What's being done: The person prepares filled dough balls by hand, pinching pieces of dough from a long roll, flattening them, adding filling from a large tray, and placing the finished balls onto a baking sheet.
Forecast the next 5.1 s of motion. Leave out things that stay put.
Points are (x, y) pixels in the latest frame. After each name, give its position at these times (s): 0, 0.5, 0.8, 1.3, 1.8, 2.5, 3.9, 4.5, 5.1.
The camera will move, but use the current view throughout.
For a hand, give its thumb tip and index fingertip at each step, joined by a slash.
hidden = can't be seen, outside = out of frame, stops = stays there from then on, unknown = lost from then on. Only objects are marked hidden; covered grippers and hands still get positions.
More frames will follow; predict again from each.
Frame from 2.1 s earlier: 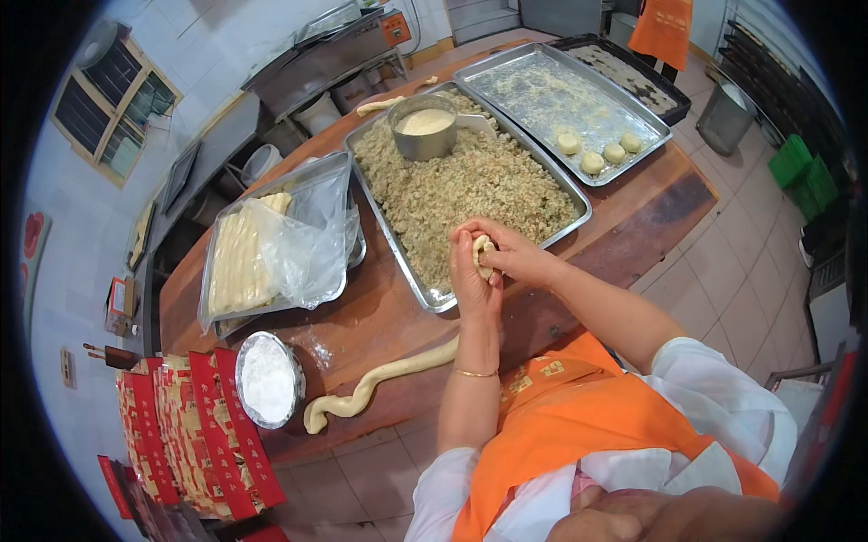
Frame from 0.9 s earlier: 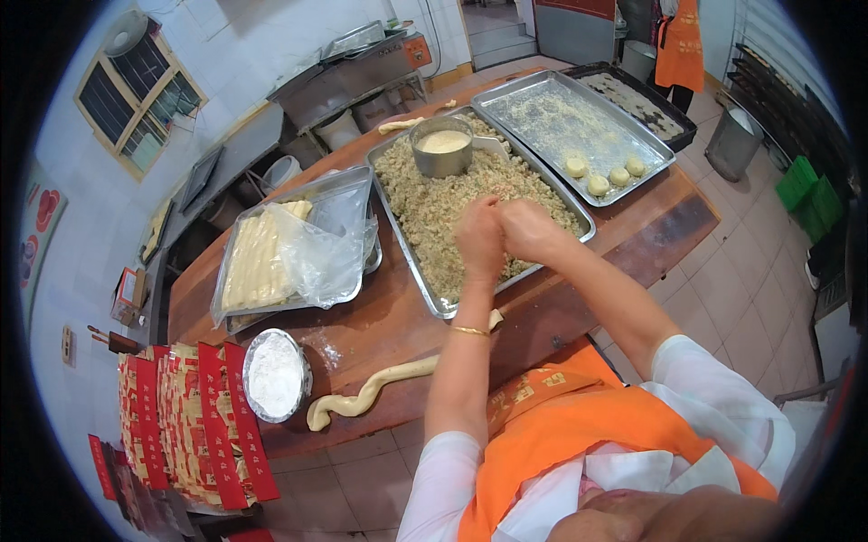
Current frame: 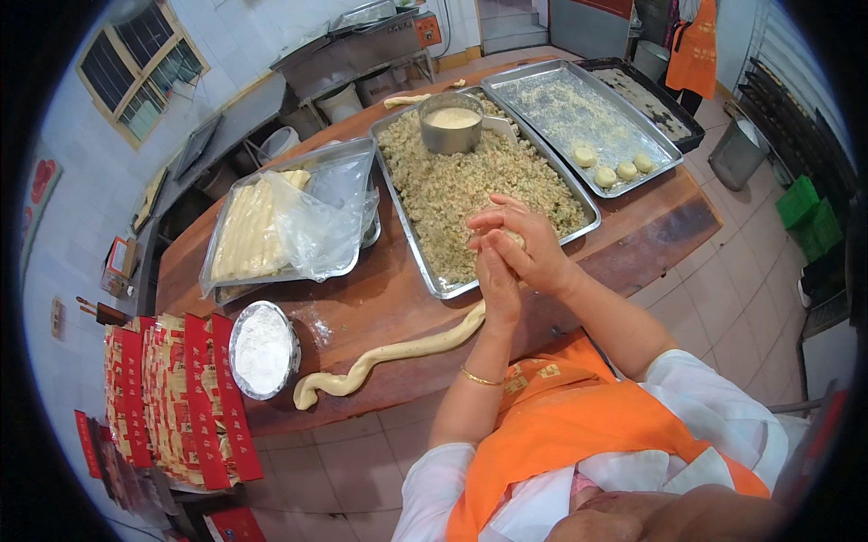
filled dough ball: (510, 240) (520, 250) (523, 262) (527, 265) (527, 268) (530, 272) (513, 283) (537, 301) (536, 318)
left hand: (487, 242)/(498, 218) (487, 248)/(509, 219) (484, 250)/(506, 227) (499, 269)/(512, 235) (520, 269)/(525, 240) (516, 276)/(526, 242) (483, 263)/(516, 261) (547, 305)/(548, 287) (552, 324)/(545, 307)
right hand: (489, 242)/(477, 219) (502, 245)/(485, 244) (501, 254)/(476, 252) (523, 254)/(492, 260) (533, 251)/(493, 259) (541, 253)/(497, 268) (536, 285)/(543, 278) (558, 307)/(547, 295) (574, 290)/(569, 279)

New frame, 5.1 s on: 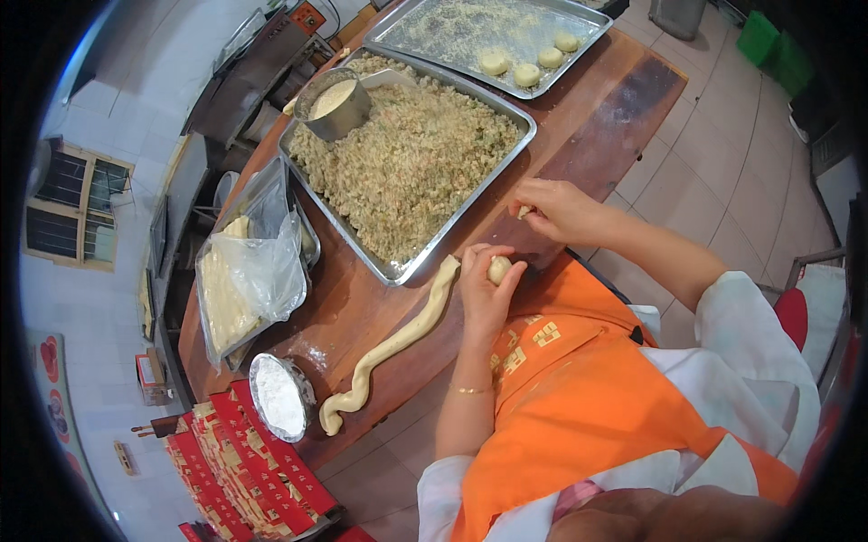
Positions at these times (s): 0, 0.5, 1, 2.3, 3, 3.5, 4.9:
filled dough ball: (499, 270) (493, 273) (492, 274) hidden (500, 272) (482, 246) (581, 32)
small dough scrap: (523, 211) (535, 207) (547, 202) stops
left hand: (522, 266)/(507, 251) (506, 259)/(504, 260) (475, 234)/(489, 227) (512, 239)/(493, 203) (519, 272)/(497, 228) (437, 241)/(472, 217) (416, 271)/(426, 265)
right hand: (532, 220)/(520, 212) (542, 217)/(534, 203) (562, 209)/(554, 198) (568, 218)/(557, 212) (573, 220)/(561, 214) (497, 261)/(466, 221) (591, 45)/(574, 29)

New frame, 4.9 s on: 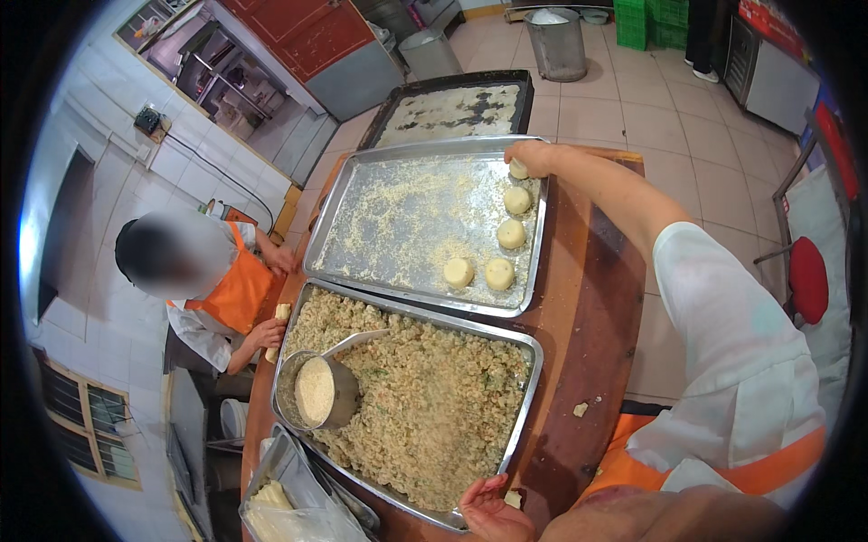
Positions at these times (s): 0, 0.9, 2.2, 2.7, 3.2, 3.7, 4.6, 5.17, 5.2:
long dough roll: (514, 499) (514, 499) (514, 499) outside stops
left hand: (471, 489)/(477, 476) (482, 493)/(484, 482) outside (524, 505)/(503, 508) (523, 513)/(514, 514) (524, 503)/(512, 503) (548, 487)/(540, 482) (546, 447)/(524, 432) (551, 440)/(527, 424)
right hand: (532, 174)/(508, 162) (522, 154)/(502, 140) (489, 476)/(487, 474) (496, 463)/(480, 463) (529, 517)/(521, 504) (539, 515)/(542, 506) (581, 411)/(568, 410) (554, 458)/(541, 456) (556, 453)/(543, 450)

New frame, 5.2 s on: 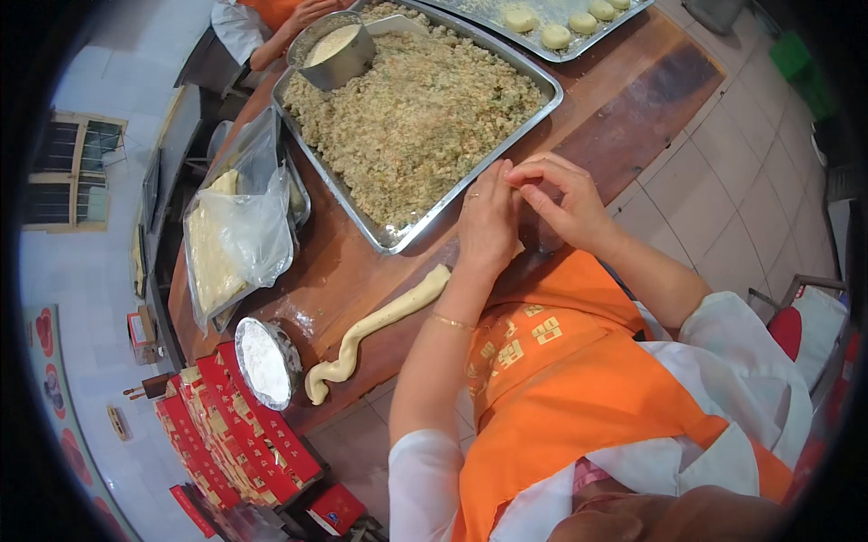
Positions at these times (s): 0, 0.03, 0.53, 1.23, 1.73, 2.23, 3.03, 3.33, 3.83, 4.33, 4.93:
filled dough ball: (517, 249) (519, 251) (510, 253) (514, 243) (485, 257) (471, 264) (443, 255) (444, 254) (395, 203) (391, 142) (372, 143)
left hand: (516, 204)/(506, 170) (524, 202)/(513, 165) (532, 198)/(522, 150) (505, 247)/(498, 218) (470, 247)/(485, 235) (451, 257)/(468, 240) (419, 250)/(435, 226) (419, 249)/(437, 226) (388, 197)/(388, 183) (377, 135)/(382, 124) (363, 142)/(379, 129)
right hand: (526, 192)/(516, 179) (532, 187)/(522, 174) (562, 162)/(548, 147) (528, 151)/(517, 131) (419, 129)/(435, 81) (432, 64)/(444, 69) (405, 55)/(399, 76) (419, 41)/(404, 63) (400, 75)/(419, 92) (395, 86)/(387, 80) (389, 146)/(373, 128)

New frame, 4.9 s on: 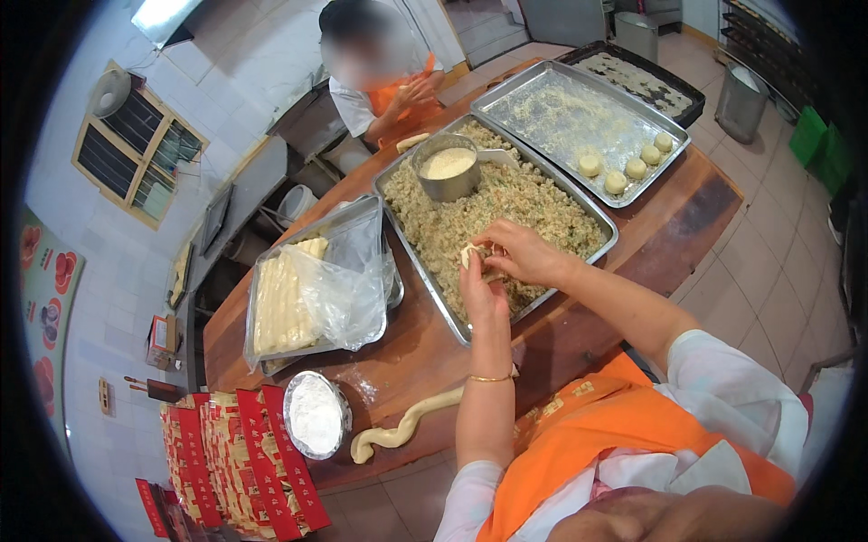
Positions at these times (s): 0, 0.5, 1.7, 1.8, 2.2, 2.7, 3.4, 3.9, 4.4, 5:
filled dough ball: (472, 256) (475, 261) (477, 294) (477, 293) (479, 291) (485, 285) (492, 301) (461, 289) (479, 266) (491, 299)
left hand: (463, 253)/(476, 245) (460, 269)/(475, 255) (446, 285)/(458, 276) (454, 287)/(459, 275) (454, 276)/(468, 271) (459, 278)/(472, 267) (462, 288)/(485, 279) (443, 274)/(455, 271) (456, 251)/(475, 250) (460, 282)/(478, 264)
right hand: (489, 262)/(478, 245) (487, 279)/(480, 263) (498, 251)/(502, 247) (499, 252)/(503, 248) (482, 291)/(462, 246) (483, 287)/(468, 261) (493, 304)/(465, 276) (515, 249)/(506, 226) (492, 259)/(495, 227) (496, 326)/(466, 283)

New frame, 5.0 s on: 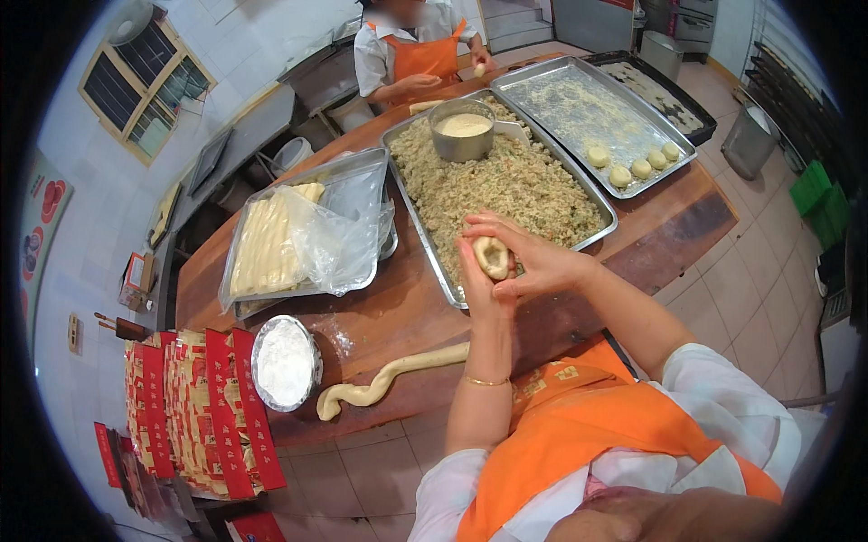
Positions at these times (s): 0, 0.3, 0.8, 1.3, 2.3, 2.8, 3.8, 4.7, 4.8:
filled dough ball: (491, 257) (508, 253) (517, 265) (525, 277) (527, 311) (524, 315) (524, 319) (515, 332) (519, 328)
left hand: (461, 237)/(482, 222) (478, 246)/(499, 223) (493, 256)/(505, 229) (494, 268)/(513, 246) (489, 308)/(498, 282) (493, 307)/(507, 286) (510, 330)/(511, 292) (498, 329)/(499, 299) (513, 335)/(500, 294)
right hand: (494, 283)/(470, 235) (491, 264)/(486, 239) (496, 273)/(487, 239) (509, 276)/(497, 271) (516, 312)/(499, 297) (516, 318)/(483, 310) (518, 315)/(482, 315) (510, 328)/(476, 330) (517, 320)/(483, 326)

